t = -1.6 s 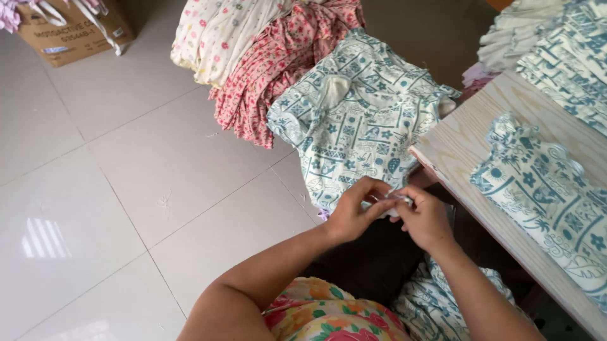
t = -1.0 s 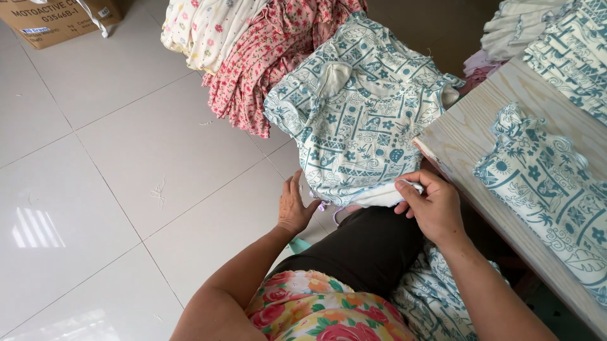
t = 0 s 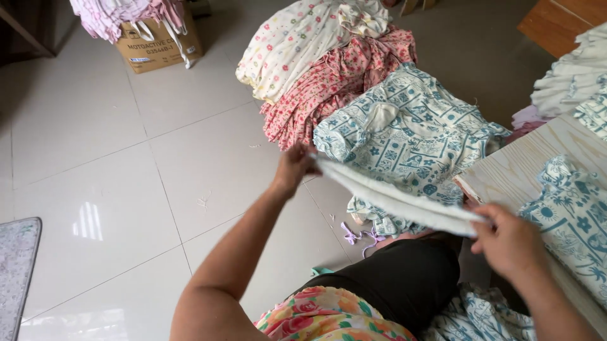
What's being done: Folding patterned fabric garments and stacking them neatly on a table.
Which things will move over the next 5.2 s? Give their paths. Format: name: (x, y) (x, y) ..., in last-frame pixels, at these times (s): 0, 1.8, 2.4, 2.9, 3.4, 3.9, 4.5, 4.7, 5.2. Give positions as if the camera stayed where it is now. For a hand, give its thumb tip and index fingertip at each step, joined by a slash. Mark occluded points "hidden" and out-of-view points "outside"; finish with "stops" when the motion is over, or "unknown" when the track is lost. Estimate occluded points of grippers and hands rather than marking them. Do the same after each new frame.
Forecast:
white and teal patterned shirt: (408, 152) outside (602, 316) outside (600, 292) outside outside outside outside
left hand: (312, 157)/(314, 151) outside/(602, 249) (605, 200)/outside outside (605, 183)/(606, 170) (571, 195)/(577, 196) (414, 241)/(406, 237) (383, 232)/(390, 224) (488, 296)/(507, 290)
right hand: (479, 222)/(473, 212) outside outside outside outside outside outside outside outside

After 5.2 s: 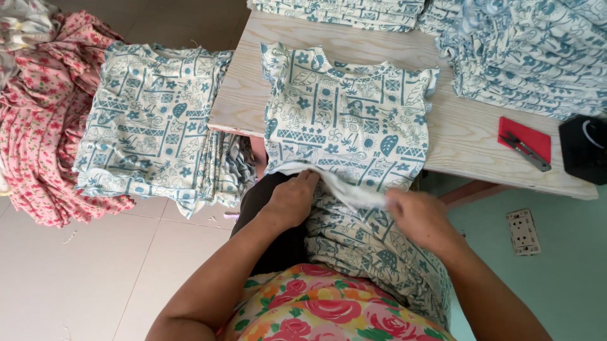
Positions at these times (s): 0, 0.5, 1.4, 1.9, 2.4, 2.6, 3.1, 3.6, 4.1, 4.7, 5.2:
white and teal patterned shirt: (346, 128) (355, 115) stops
white and teal patterned pants: hidden (357, 225) outside outside (606, 222) (601, 224) (570, 237) outside (547, 239) (561, 228) outside
left hand: (309, 188)/(316, 172) (329, 210)/(324, 210) (593, 154)/(605, 143) (605, 194)/outside (567, 167)/(595, 161) (551, 167)/(589, 154) (537, 153)/(556, 147) (604, 226)/outside (582, 220)/(597, 195) (581, 178)/outside outside
right hand: (393, 201)/(390, 200) (383, 198)/(375, 175) outside outside outside outside outside outside (547, 244)/(548, 232) (553, 284)/(546, 262) outside/(603, 296)

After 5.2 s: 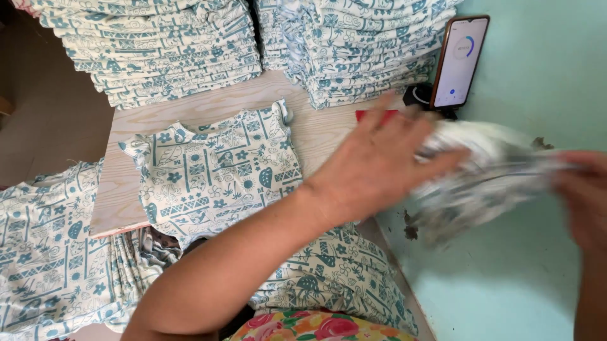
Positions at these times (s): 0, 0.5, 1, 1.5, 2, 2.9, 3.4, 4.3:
white and teal patterned pants: (479, 180) (433, 265) (452, 175) (410, 128) (187, 278) (316, 255) (312, 255) (219, 139)
left hand: (416, 160)/(458, 156) (367, 213)/(429, 201) (453, 145)/(495, 126) (339, 80)/(395, 24) outside/(15, 268) (251, 270)/(251, 240) (256, 281)/(263, 265) (130, 176)/(131, 137)
right hand: (494, 225)/(484, 219) (487, 252)/(474, 242) (496, 188)/(480, 175) (469, 115)/(459, 96) (305, 201)/(304, 193) (362, 233)/(358, 206) (367, 237)/(363, 234) (286, 129)/(281, 106)

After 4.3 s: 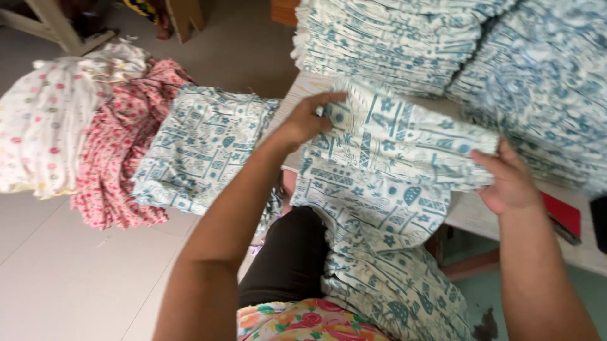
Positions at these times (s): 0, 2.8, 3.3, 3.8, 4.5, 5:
white and teal patterned shirt: (370, 194) hidden hidden hidden (382, 186) (379, 175)
white and teal patterned pants: (408, 137) hidden hidden hidden (383, 130) (383, 130)

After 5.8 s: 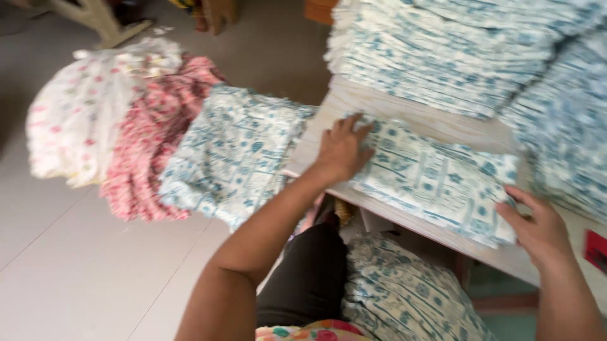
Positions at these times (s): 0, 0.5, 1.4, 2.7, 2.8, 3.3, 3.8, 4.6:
white and teal patterned shirt: (432, 180) (419, 175) stops
white and teal patterned shirt: (237, 152) (214, 150) (239, 147) (269, 192) (289, 202) (356, 237) (364, 221) (363, 240)
dark metal thread snips: hidden hidden hidden hidden (566, 235) (408, 228) (433, 225) outside
left hand: (366, 150)/(368, 121) (224, 218)/(221, 210) (260, 148)/(261, 142) (275, 179)/(277, 122) (295, 196)/(300, 131) (367, 238)/(368, 168) (362, 232)/(368, 177) (341, 253)/(360, 187)
right hand: (502, 206)/(508, 188) (469, 235)/(469, 222) unknown

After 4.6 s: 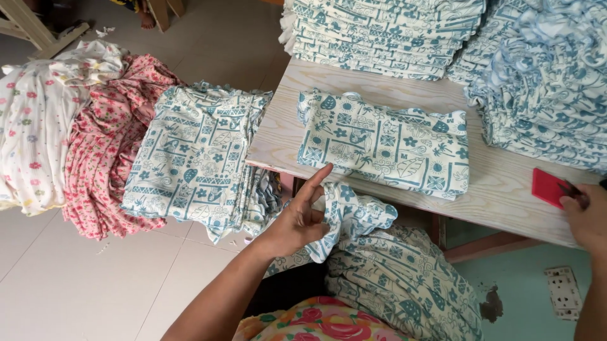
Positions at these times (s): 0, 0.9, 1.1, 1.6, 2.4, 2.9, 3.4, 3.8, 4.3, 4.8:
white and teal patterned shirt: (341, 218) (351, 233) (344, 256) (355, 256) (356, 241) (263, 132) (353, 201) (429, 170) (432, 171) (385, 149)
dark metal thread snips: (574, 192) (561, 201) stops
left hand: (323, 234)/(330, 167) (290, 262)/(287, 250) (282, 257)/(295, 241) (347, 309)/(338, 283) (315, 263)/(318, 248) outside/(63, 72) (232, 104)/(235, 90) (263, 108)/(271, 71) (309, 116)/(345, 88) (316, 92)/(329, 85)
right hand: (568, 202)/(578, 190) (434, 219)/(416, 210) (432, 257)/(414, 256) (440, 235)/(424, 232) (445, 208)/(429, 206) (418, 132)/(402, 131) (548, 111)/(544, 83) outside (595, 158)/outside (450, 114)/(462, 117)

